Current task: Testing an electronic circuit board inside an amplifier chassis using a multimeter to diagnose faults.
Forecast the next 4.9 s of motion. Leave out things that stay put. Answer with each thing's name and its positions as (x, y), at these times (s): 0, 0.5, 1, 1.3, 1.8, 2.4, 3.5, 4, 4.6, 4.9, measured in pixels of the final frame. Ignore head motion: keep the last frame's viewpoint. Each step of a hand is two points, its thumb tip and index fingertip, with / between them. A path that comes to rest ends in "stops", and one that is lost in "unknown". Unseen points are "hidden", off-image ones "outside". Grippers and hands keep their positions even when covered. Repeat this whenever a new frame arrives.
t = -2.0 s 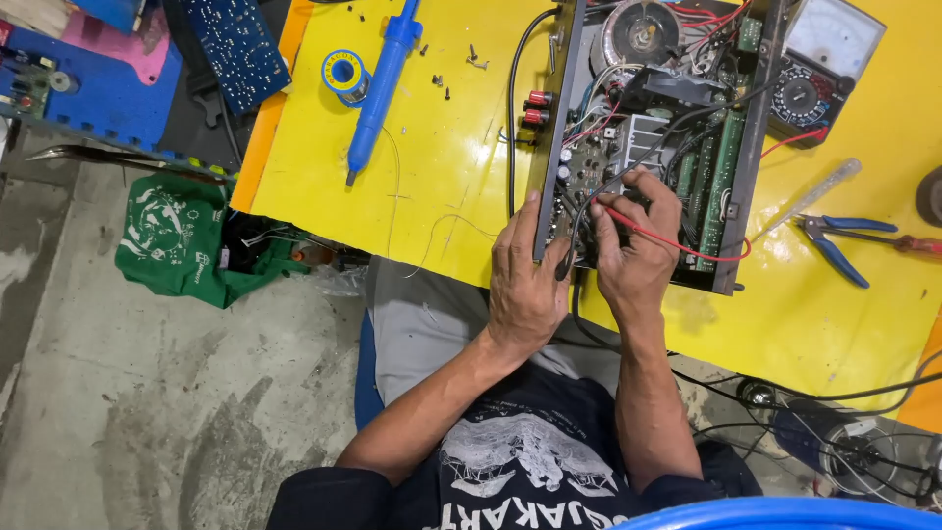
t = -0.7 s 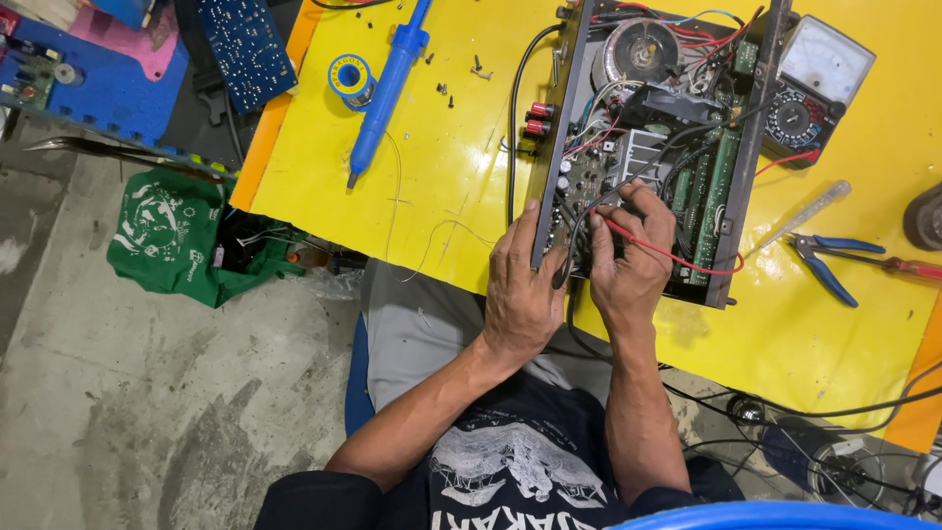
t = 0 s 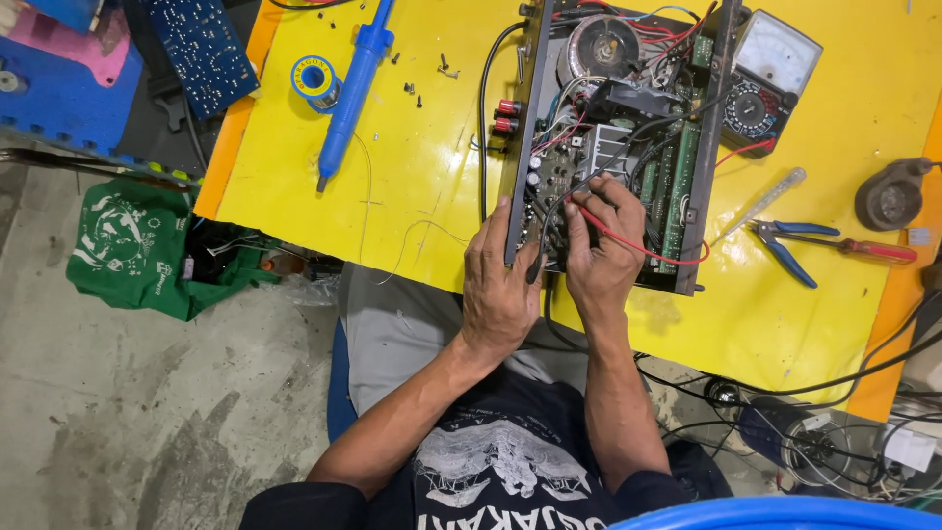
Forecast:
red multimeter probe: (589, 216) (586, 209) (579, 211) (582, 221) (582, 220) (583, 219) (578, 200) stops

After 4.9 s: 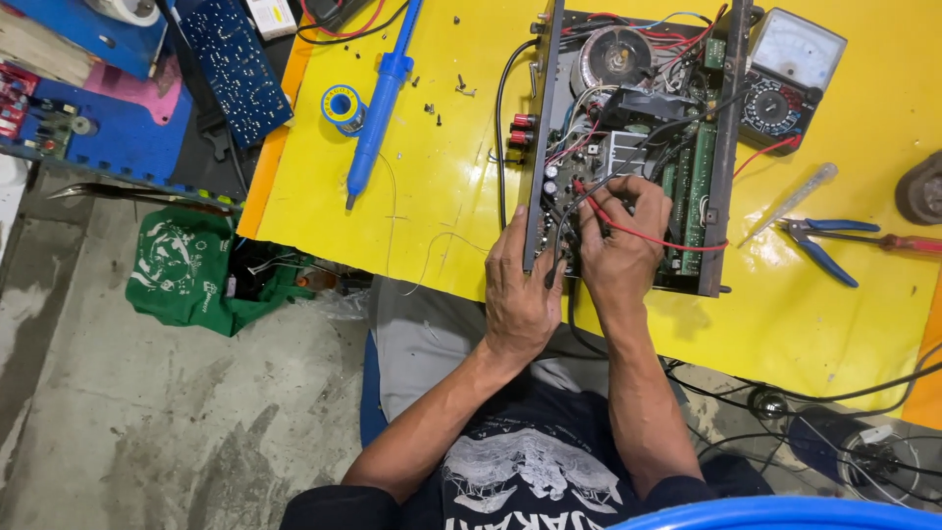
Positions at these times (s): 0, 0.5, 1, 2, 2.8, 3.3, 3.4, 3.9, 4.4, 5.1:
red multimeter probe: (593, 203) (599, 203) (604, 185) stops
right hand: (588, 200)/(589, 189) (592, 197)/(593, 189) (595, 186)/(597, 178) stops

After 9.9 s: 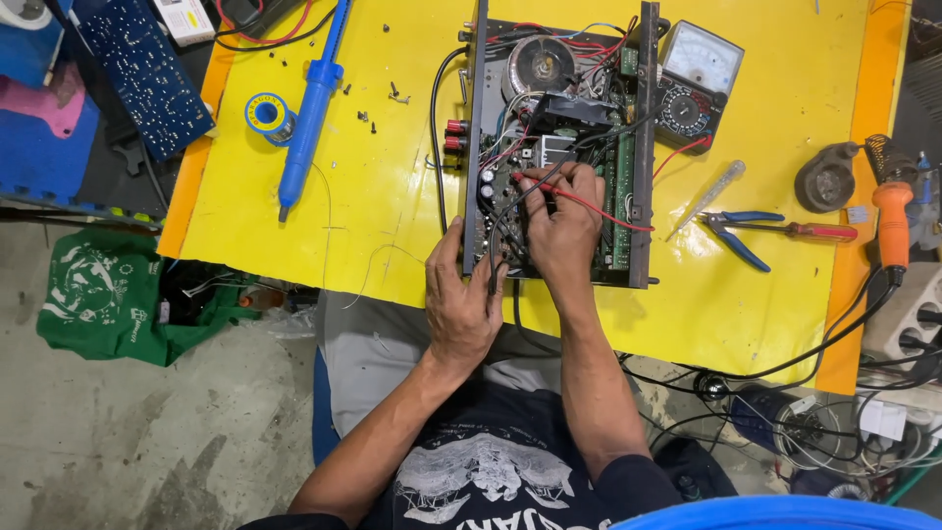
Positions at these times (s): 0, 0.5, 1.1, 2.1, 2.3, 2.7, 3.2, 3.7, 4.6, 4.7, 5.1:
red multimeter probe: (537, 183) (536, 181) (537, 181) (550, 195) stops
right hand: (529, 182)/(529, 177) (527, 179)/(528, 172) (527, 180)/(529, 173) (535, 195)/(535, 191) stops

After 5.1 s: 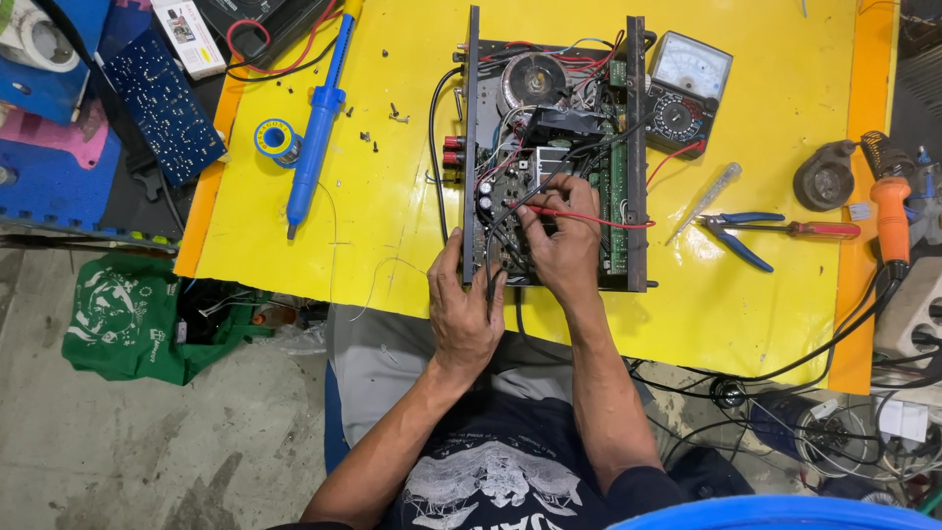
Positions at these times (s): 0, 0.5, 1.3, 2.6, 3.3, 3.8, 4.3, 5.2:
red multimeter probe: (542, 209) (536, 209) (543, 212) (547, 210) (559, 180) (542, 203) (546, 215) (544, 222)
right hand: (526, 209)/(530, 206) (526, 210)/(528, 206) (525, 209)/(529, 206) (529, 208)/(532, 206) (535, 192)/(535, 191) (524, 212)/(532, 205) (529, 215)/(532, 209) (529, 219)/(528, 211)

